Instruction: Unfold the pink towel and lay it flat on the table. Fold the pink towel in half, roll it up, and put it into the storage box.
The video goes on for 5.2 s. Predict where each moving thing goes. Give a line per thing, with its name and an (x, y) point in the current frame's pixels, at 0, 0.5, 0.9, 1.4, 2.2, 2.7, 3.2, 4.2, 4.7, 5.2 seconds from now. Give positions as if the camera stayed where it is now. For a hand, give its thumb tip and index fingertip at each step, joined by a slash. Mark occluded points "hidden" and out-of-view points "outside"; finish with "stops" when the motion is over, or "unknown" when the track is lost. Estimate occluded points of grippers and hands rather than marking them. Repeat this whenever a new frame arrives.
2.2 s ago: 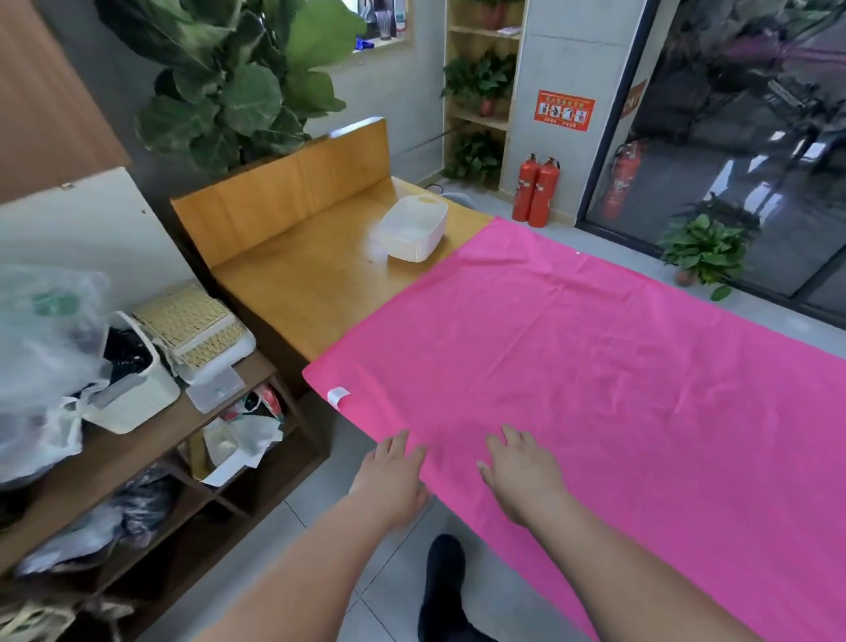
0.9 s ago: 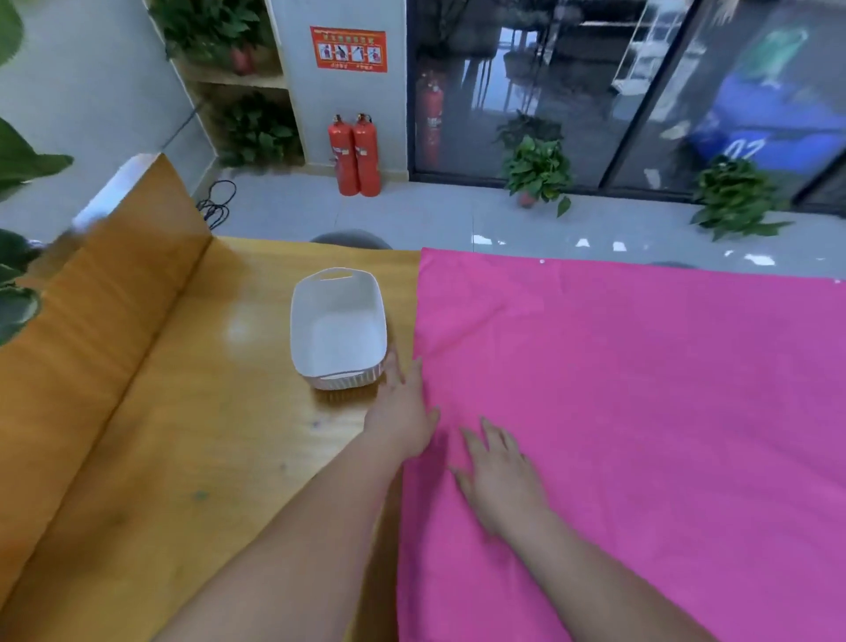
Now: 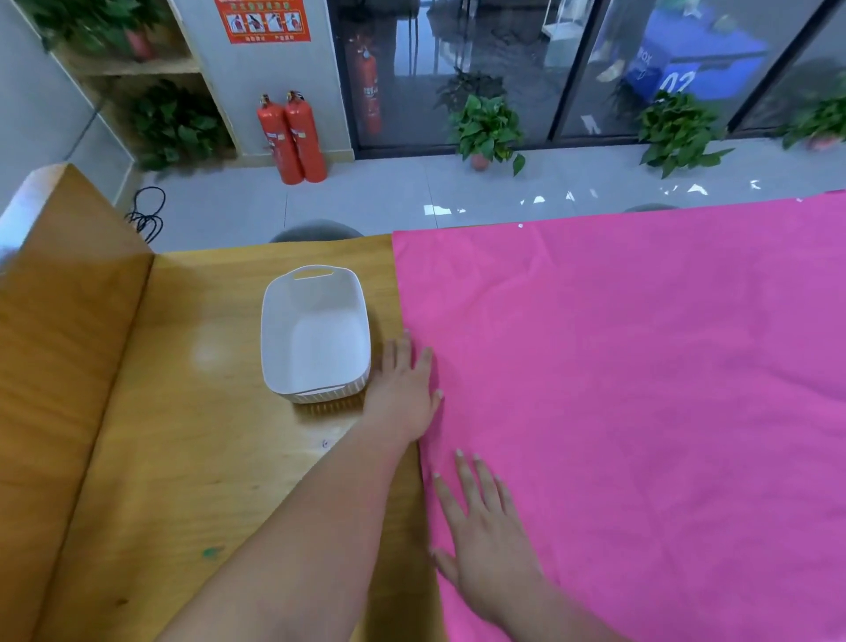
pink towel with a hanging loop: (648, 410) (648, 410) (640, 393) (648, 394) (770, 414) outside outside outside outside outside
left hand: (438, 387)/(425, 343) (423, 362)/(410, 332) (424, 336)/(416, 323) (418, 331)/(417, 306) (440, 307)/(449, 300) (693, 239)/(694, 216) outside outside outside outside
right hand: (431, 549)/(443, 482) (432, 498)/(430, 451) (445, 485)/(427, 456) (466, 494)/(452, 472) (572, 519)/(530, 486) outside outside outside outside outside

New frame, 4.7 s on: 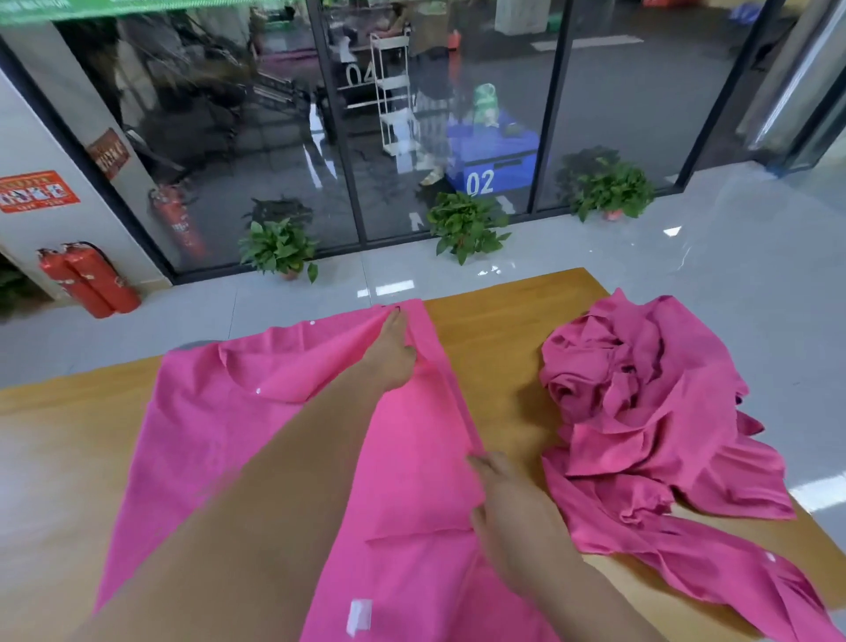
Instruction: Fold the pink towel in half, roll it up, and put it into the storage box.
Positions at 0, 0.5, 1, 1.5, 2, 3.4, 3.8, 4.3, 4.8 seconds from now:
pink towel with a hanging loop: (337, 483) (331, 519) (306, 543) (303, 555) (307, 591) (329, 587) (337, 585) (328, 594) (336, 592)
left hand: (404, 351)/(402, 307) (423, 523)/(442, 476) (386, 612)/(386, 559) (390, 637)/(389, 583) outside outside outside outside outside
right hand: (484, 501)/(467, 451) (512, 560)/(502, 502) (477, 641)/(473, 575) outside/(491, 633) (551, 628)/(539, 634) outside outside outside outside

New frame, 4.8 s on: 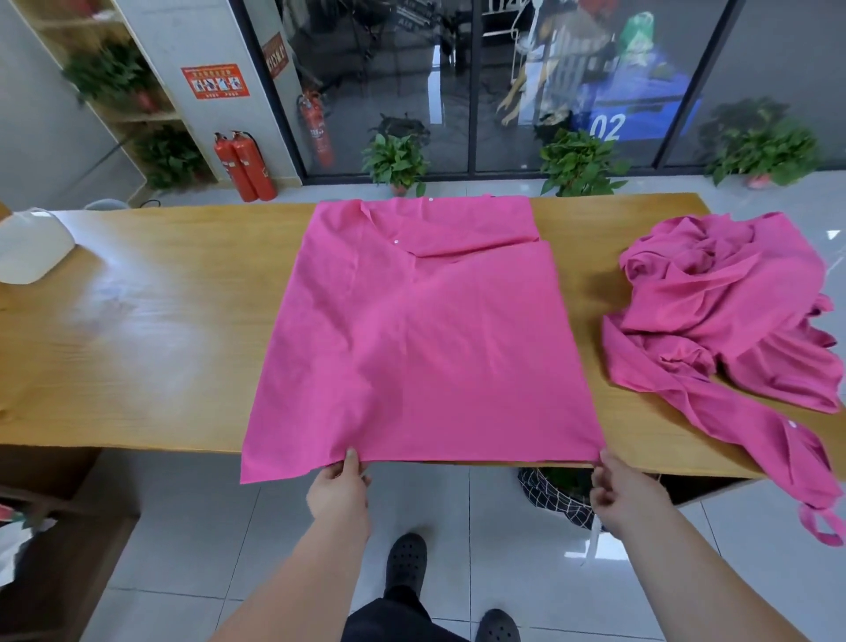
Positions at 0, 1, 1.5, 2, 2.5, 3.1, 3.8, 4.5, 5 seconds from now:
pink towel with a hanging loop: (426, 331) (443, 351) (428, 347) (413, 345) (407, 358) (387, 357) (382, 368) (356, 369) (351, 375)
left hand: (352, 453)/(359, 464) (382, 490)/(380, 500) (368, 500)/(368, 503) (283, 467)/(283, 470) (246, 493)/(250, 493) (226, 468)/(232, 475) (171, 501)/(175, 512) (269, 418)/(273, 394) (287, 401)/(287, 377)
right hand: (597, 448)/(597, 452) (591, 491)/(585, 497) (435, 482)/(435, 484) (427, 466)/(427, 468) (424, 490)/(423, 498) (414, 484)/(406, 491) (392, 523)/(387, 540) (388, 417)/(415, 399) (402, 421)/(425, 412)

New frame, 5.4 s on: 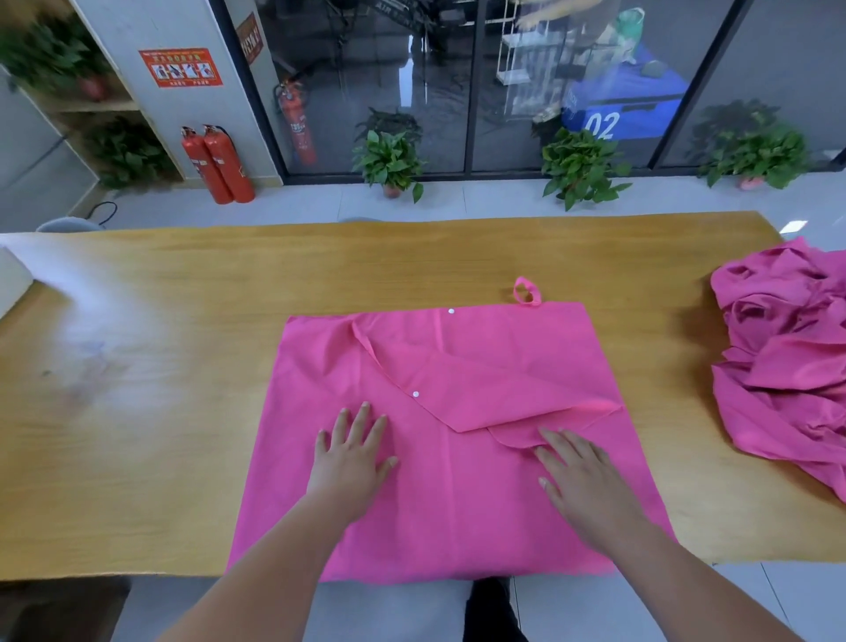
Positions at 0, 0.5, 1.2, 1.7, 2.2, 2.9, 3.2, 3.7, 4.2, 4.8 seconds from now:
pink towel with a hanging loop: (447, 457) (463, 433) (467, 403) (469, 397) (462, 400) (462, 371) (468, 380) (468, 396) stops
left hand: (392, 452)/(380, 411) (417, 388)/(399, 359) (447, 316)/(451, 304) (456, 306)/(448, 306) (453, 309)/(438, 308) (431, 288)/(428, 292) (425, 280)/(422, 285) (425, 281)/(420, 285) (464, 343)/(454, 320) (470, 341)/(453, 311)
right hand: (547, 481)/(546, 465) (595, 332)/(590, 327) (581, 316)/(570, 310) (589, 315)/(576, 307) (578, 315)/(581, 317) (552, 259)/(549, 257) (548, 266)/(545, 263) (585, 283)/(591, 280) (531, 353)/(532, 321) (553, 324)/(567, 304)

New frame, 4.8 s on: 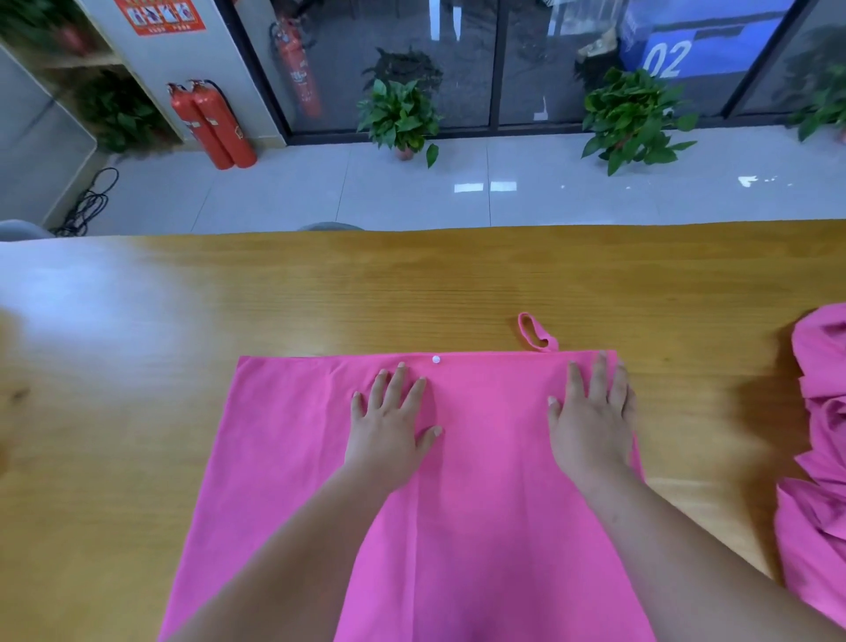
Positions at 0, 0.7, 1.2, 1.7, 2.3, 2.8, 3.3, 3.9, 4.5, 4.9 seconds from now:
pink towel with a hanging loop: (430, 510) (426, 502) (410, 498) (417, 509) (411, 509) (412, 499) (415, 513) (419, 494) (426, 462) (424, 435)
left hand: (435, 423)/(418, 375) (259, 398)/(258, 361) (247, 362)/(243, 358) (243, 367)/(238, 363) (219, 341)/(219, 338) (316, 440)/(304, 394) (325, 421)/(311, 378) (324, 437)/(312, 391) (323, 447)/(309, 398) (370, 373)/(355, 333)
right hand: (551, 400)/(573, 368) (397, 414)/(416, 368) (398, 400)/(412, 369) (444, 407)/(419, 378) (454, 416)/(422, 371) (422, 429)/(430, 388) (435, 439)/(455, 397) (456, 443)/(480, 400) (484, 451)/(515, 411) (424, 382)/(443, 343)

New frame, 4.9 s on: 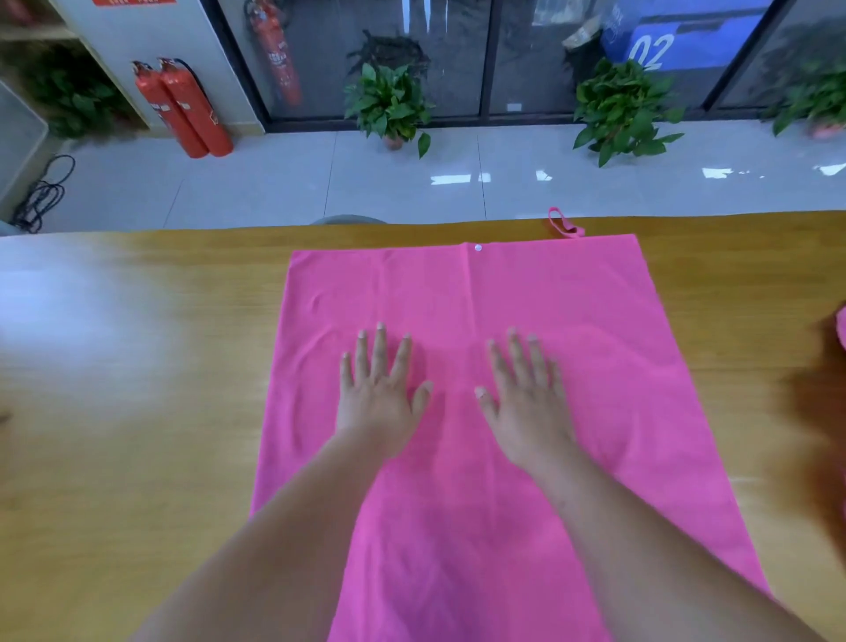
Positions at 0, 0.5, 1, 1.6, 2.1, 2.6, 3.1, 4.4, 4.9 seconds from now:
pink towel with a hanging loop: (482, 443) (494, 425) (500, 449) (496, 471) (488, 468) (503, 464) stops
left hand: (425, 379)/(403, 336) (409, 385)/(383, 342) (375, 449)/(347, 401) (401, 550)/(378, 486) (406, 623)/(382, 544) outside/(377, 596) outside (179, 565)/(204, 496) (248, 426)/(261, 372)
right hand: (484, 388)/(499, 345) (553, 363)/(584, 329) (589, 441)/(625, 402) (513, 549)/(547, 494) (573, 619)/(624, 562) outside/(725, 628) outside (252, 629)/(284, 545) (216, 560)/(263, 479)

